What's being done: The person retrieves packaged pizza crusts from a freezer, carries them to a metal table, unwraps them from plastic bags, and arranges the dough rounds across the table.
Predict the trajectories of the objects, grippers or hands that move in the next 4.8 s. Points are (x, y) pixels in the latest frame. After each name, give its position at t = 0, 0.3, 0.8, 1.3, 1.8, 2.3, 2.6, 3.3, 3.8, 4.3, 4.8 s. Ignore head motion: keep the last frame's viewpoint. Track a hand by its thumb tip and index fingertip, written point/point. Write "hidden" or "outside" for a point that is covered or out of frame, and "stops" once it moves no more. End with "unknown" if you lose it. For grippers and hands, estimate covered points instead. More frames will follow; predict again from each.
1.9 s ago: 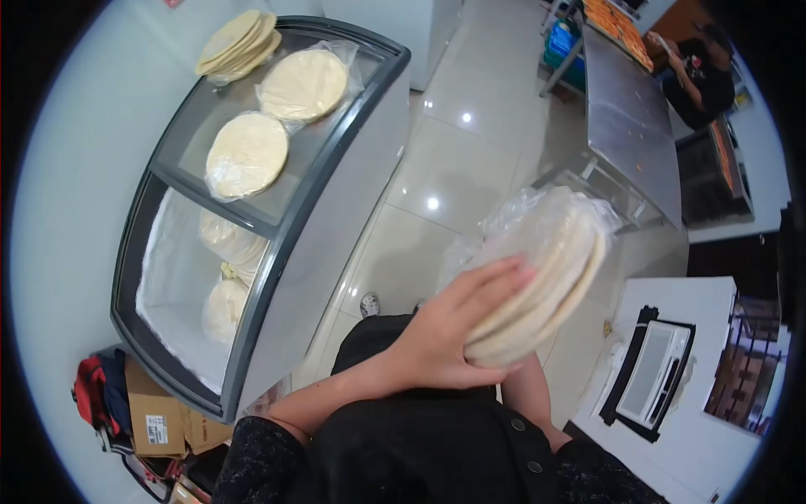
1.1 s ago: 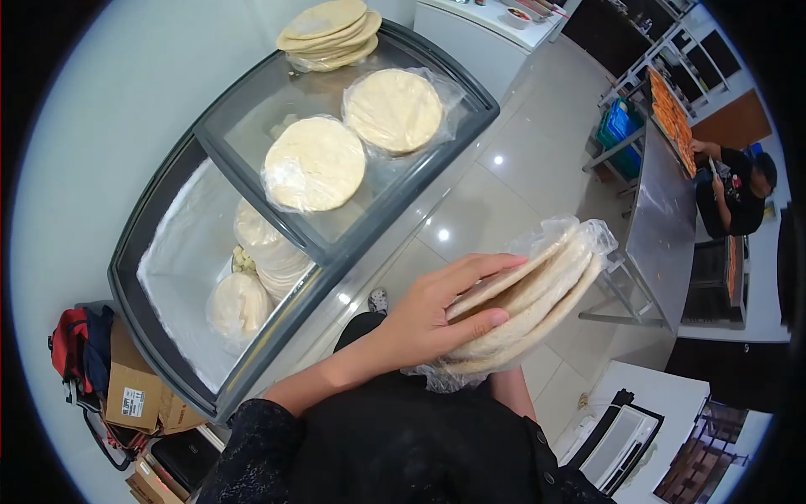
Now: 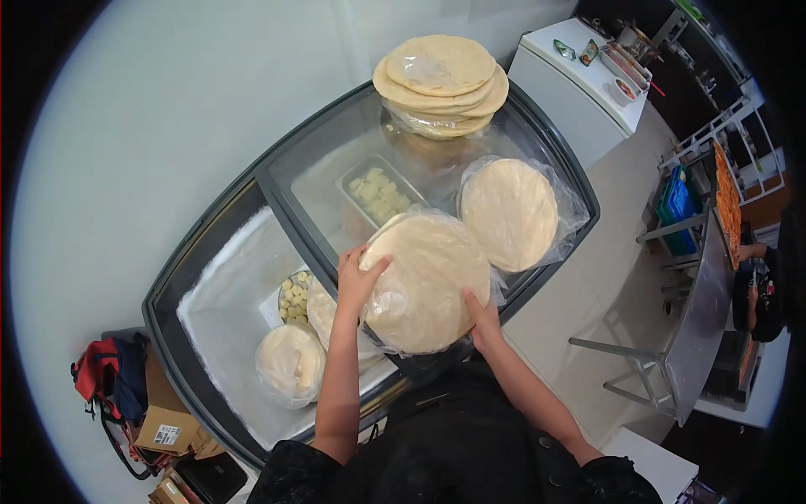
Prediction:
stack of bagged pizza crusts: (424, 282) (419, 288) (529, 218) (516, 216) (547, 257) (647, 345) (674, 378) (681, 358) stops
left hand: (385, 259)/(360, 245) (384, 259)/(378, 251) (509, 185)/(481, 167) (483, 172)/(463, 185) (537, 204)/(528, 215) (669, 303)/(654, 306) (698, 345)/(686, 347) (702, 332)/(689, 324) (716, 324)/(714, 325) (696, 328)/(691, 325) (710, 311)/(703, 316)
right hand: (467, 290)/(474, 280) (463, 302)/(459, 296) (574, 224)/(568, 221) (571, 210)/(561, 212) (605, 266)/(588, 261) (665, 377)/(655, 367) (681, 407)/(674, 398) (691, 383)/(682, 380) (708, 382)/(710, 392) (713, 371)/(710, 371) (707, 383)/(705, 381)

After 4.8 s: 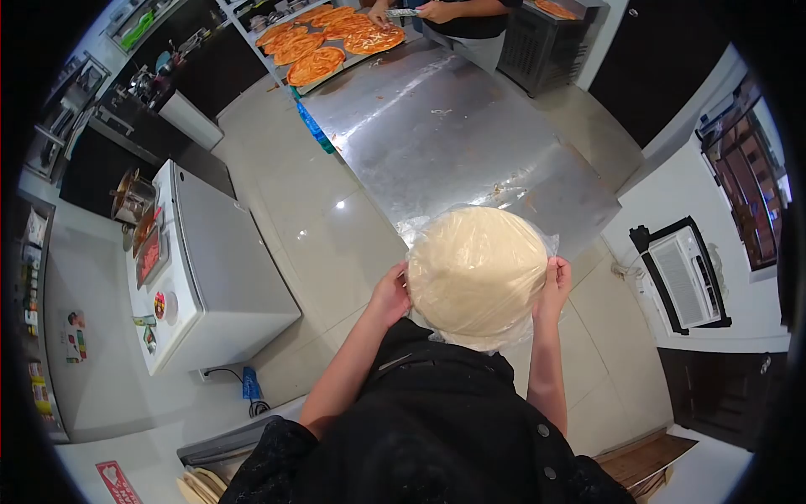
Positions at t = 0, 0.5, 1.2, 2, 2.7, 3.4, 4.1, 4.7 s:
round pizza crust: (477, 271) (454, 229) (323, 166) (338, 184) (371, 143) (394, 126) (349, 96) (351, 96)
clear plastic bag: (480, 271) (440, 222) (295, 158) (300, 165) (461, 150) (469, 164) (466, 165) (388, 197)
left hand: (399, 259)/(414, 259) (383, 220)/(380, 187) (251, 152)/(263, 150) (272, 174)/(281, 166) (307, 127)/(323, 126) (344, 88)/(356, 95) (315, 89)/(306, 85) (340, 157)/(366, 182)
right hand: (553, 259)/(549, 260) (521, 245)/(515, 241) (378, 139)/(376, 139) (371, 120)/(374, 123) (543, 141)/(539, 141) (495, 171)/(509, 186) (508, 131)/(528, 159) (457, 193)/(433, 190)

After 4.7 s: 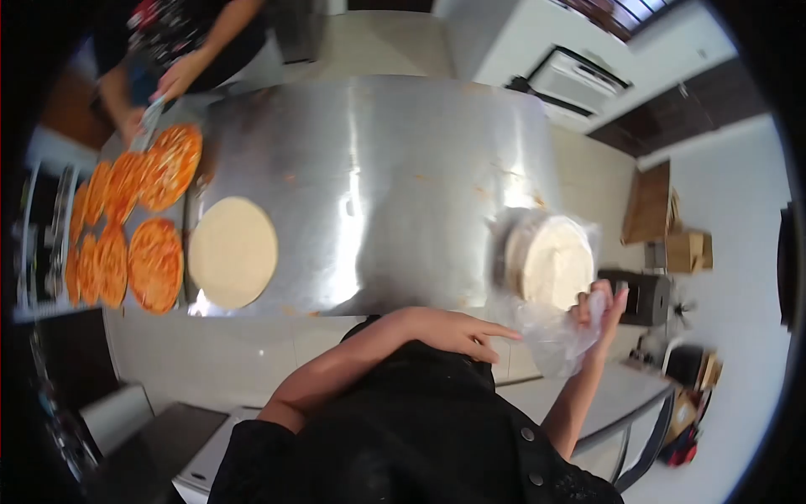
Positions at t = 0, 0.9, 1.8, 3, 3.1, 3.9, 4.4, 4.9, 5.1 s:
round pizza crust: hidden (577, 269) (573, 266) (610, 276) (618, 278) (655, 295) (641, 287) (665, 293) (654, 290)
clear plastic bag: (558, 333) (590, 326) (599, 298) (645, 308) (652, 310) (660, 312) (673, 294) (696, 332) (688, 322)
clear plastic bag: hidden (572, 263) (572, 263) (610, 266) (620, 263) (662, 285) (649, 283) (683, 305) (682, 324)
left hand: (494, 364)/(511, 342) (556, 227)/(548, 226) (527, 209)/(534, 213) (522, 202)/(508, 199) (584, 203)/(571, 202) (669, 261)/(661, 263) (682, 270)/(672, 266) (664, 313)/(669, 298) (671, 319)/(679, 310)
right hand: (626, 288)/(595, 296) (592, 293)/(590, 296) (597, 272)/(604, 267) (643, 280)/(635, 273) (647, 283)/(641, 278) (655, 292)/(656, 271) (644, 304)/(644, 299) (691, 321)/(690, 308) (683, 316)/(682, 303)

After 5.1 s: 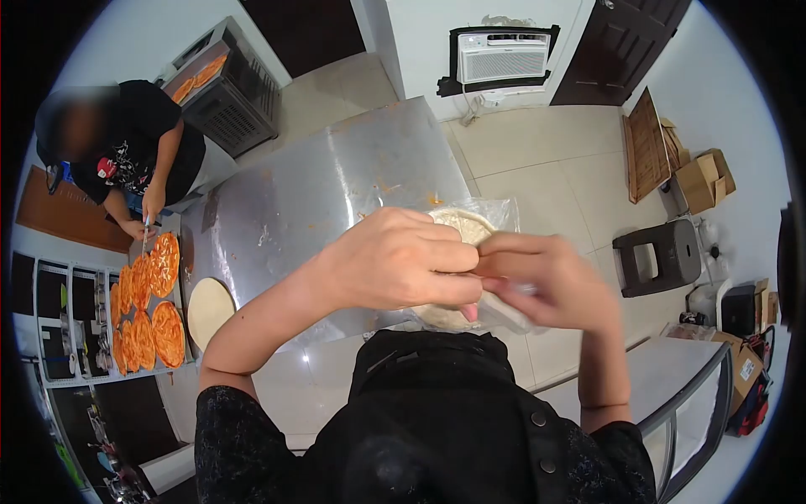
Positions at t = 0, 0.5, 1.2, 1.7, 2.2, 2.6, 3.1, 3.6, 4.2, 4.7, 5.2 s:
round pizza crust: (437, 264) (417, 265) (397, 267) (350, 206) (202, 234) stops
round pizza crust: hidden hidden hidden hidden hidden hidden hidden (396, 245) (456, 263) (426, 243) (428, 242)
clear plastic bag: (580, 291) (553, 261) (494, 303) (408, 278) (234, 260) (241, 258) (196, 273) (472, 296) (486, 337) (531, 288) (508, 267)
clear plastic bag: (501, 305) (490, 305) (435, 250) (259, 292) (264, 378) (238, 384) (204, 295) (446, 287) hidden hidden hidden
clear plastic bag: hidden hidden hidden hidden hidden hidden hidden (400, 234) (460, 256) (427, 241) (429, 238)
left hand: (464, 302)/(446, 286) (485, 299)/(491, 267) (317, 204)/(317, 204) (179, 326)/(186, 318) (240, 390)/(258, 393) (235, 407)/(239, 404) (202, 308)/(204, 291) (365, 280)/(385, 269) (397, 228)/(394, 230) (360, 206)/(368, 211) (354, 197)/(363, 201)
right hand: (498, 290)/(485, 268) (474, 287)/(479, 269) (447, 270)/(463, 262) (381, 211)/(393, 204) (200, 228)/(210, 228) (207, 230)/(220, 232) (190, 259)/(199, 251) (504, 294)/(519, 281) (486, 338)/(491, 343) (523, 282)/(528, 272) (500, 268)/(503, 264)

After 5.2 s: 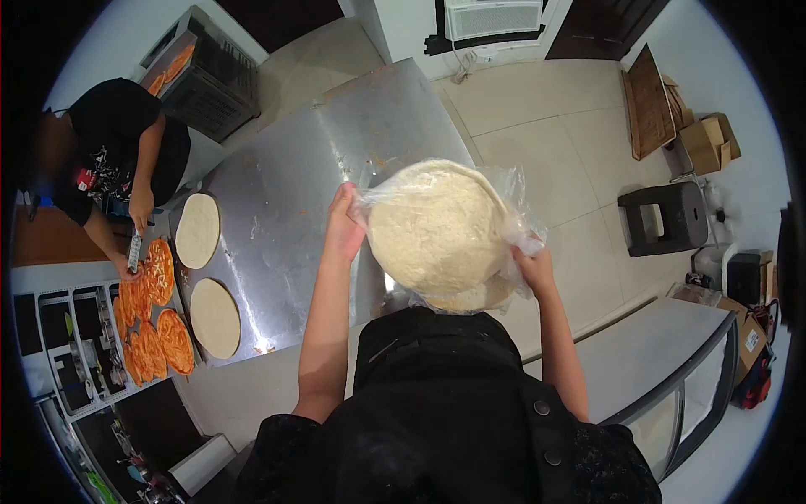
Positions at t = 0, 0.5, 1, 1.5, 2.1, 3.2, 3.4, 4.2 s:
round pizza crust: (436, 228) (461, 253) (453, 257) (438, 244) (419, 261) (454, 271) (450, 268) (449, 249)
clear plastic bag: (523, 246) (544, 243) (431, 260) (477, 335) (446, 280) (513, 244) (533, 267) (525, 262)
clear plastic bag: (436, 224) (452, 240) (431, 240) (421, 281) (405, 286) (479, 279) (468, 276) (438, 266)
left hand: (346, 184)/(357, 188) (412, 208)/(398, 189) (427, 185)/(417, 204) (424, 175)/(427, 208) (471, 183)/(458, 180) (488, 305)/(494, 293) (386, 220)/(394, 193) (341, 218)/(347, 215)
right hand: (514, 247)/(516, 243) (542, 255)/(548, 239) (456, 270)/(425, 243) (472, 343)/(449, 308) (487, 277)/(473, 266) (505, 271)/(506, 251) (511, 282)/(521, 272) (501, 272)/(496, 245)

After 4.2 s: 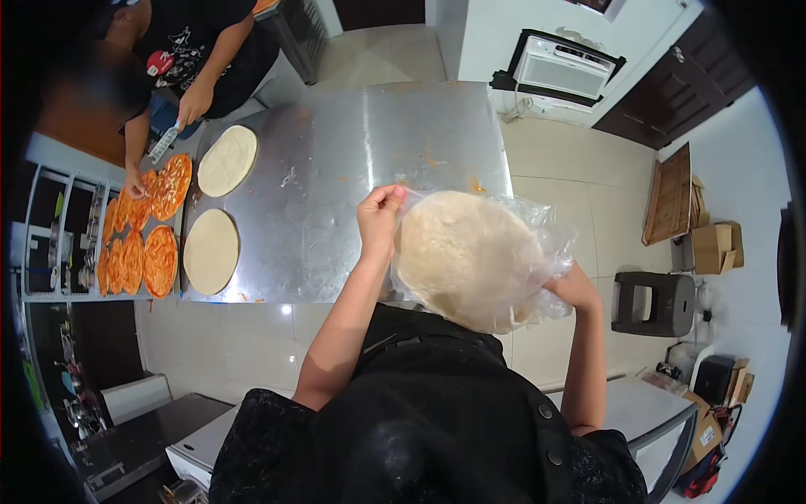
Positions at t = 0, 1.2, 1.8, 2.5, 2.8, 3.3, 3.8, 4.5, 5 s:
round pizza crust: (469, 258) (283, 243) stops
round pizza crust: hidden hidden (488, 264) (488, 264) (496, 263) (490, 257) (482, 263) (388, 265) (316, 243)
clear plastic bag: (549, 277) (341, 269) (361, 273) (529, 366) (549, 345) (567, 282) (566, 275) (458, 294) (339, 308)
clear plastic bag: (479, 256) (178, 363) (284, 244) hidden hidden hidden hidden hidden hidden
clear plastic bag: hidden hidden (495, 260) (495, 260) (505, 259) (499, 256) (494, 263) (399, 257) (334, 245)
left hand: (400, 187)/(404, 188) (124, 366)/(128, 372) (228, 174)/(224, 184) (549, 245)/(558, 234) (559, 255)/(556, 249) (547, 265)/(545, 263) (548, 301)/(543, 297) (365, 283)/(367, 268) (254, 199)/(278, 198)
right hand: (528, 279)/(527, 257) (327, 244)/(339, 236) (324, 275)/(337, 256) (545, 340)/(543, 345) (560, 329)/(563, 328) (550, 256)/(546, 257) (553, 252)/(551, 238) (433, 278)/(440, 269) (325, 275)/(329, 262)

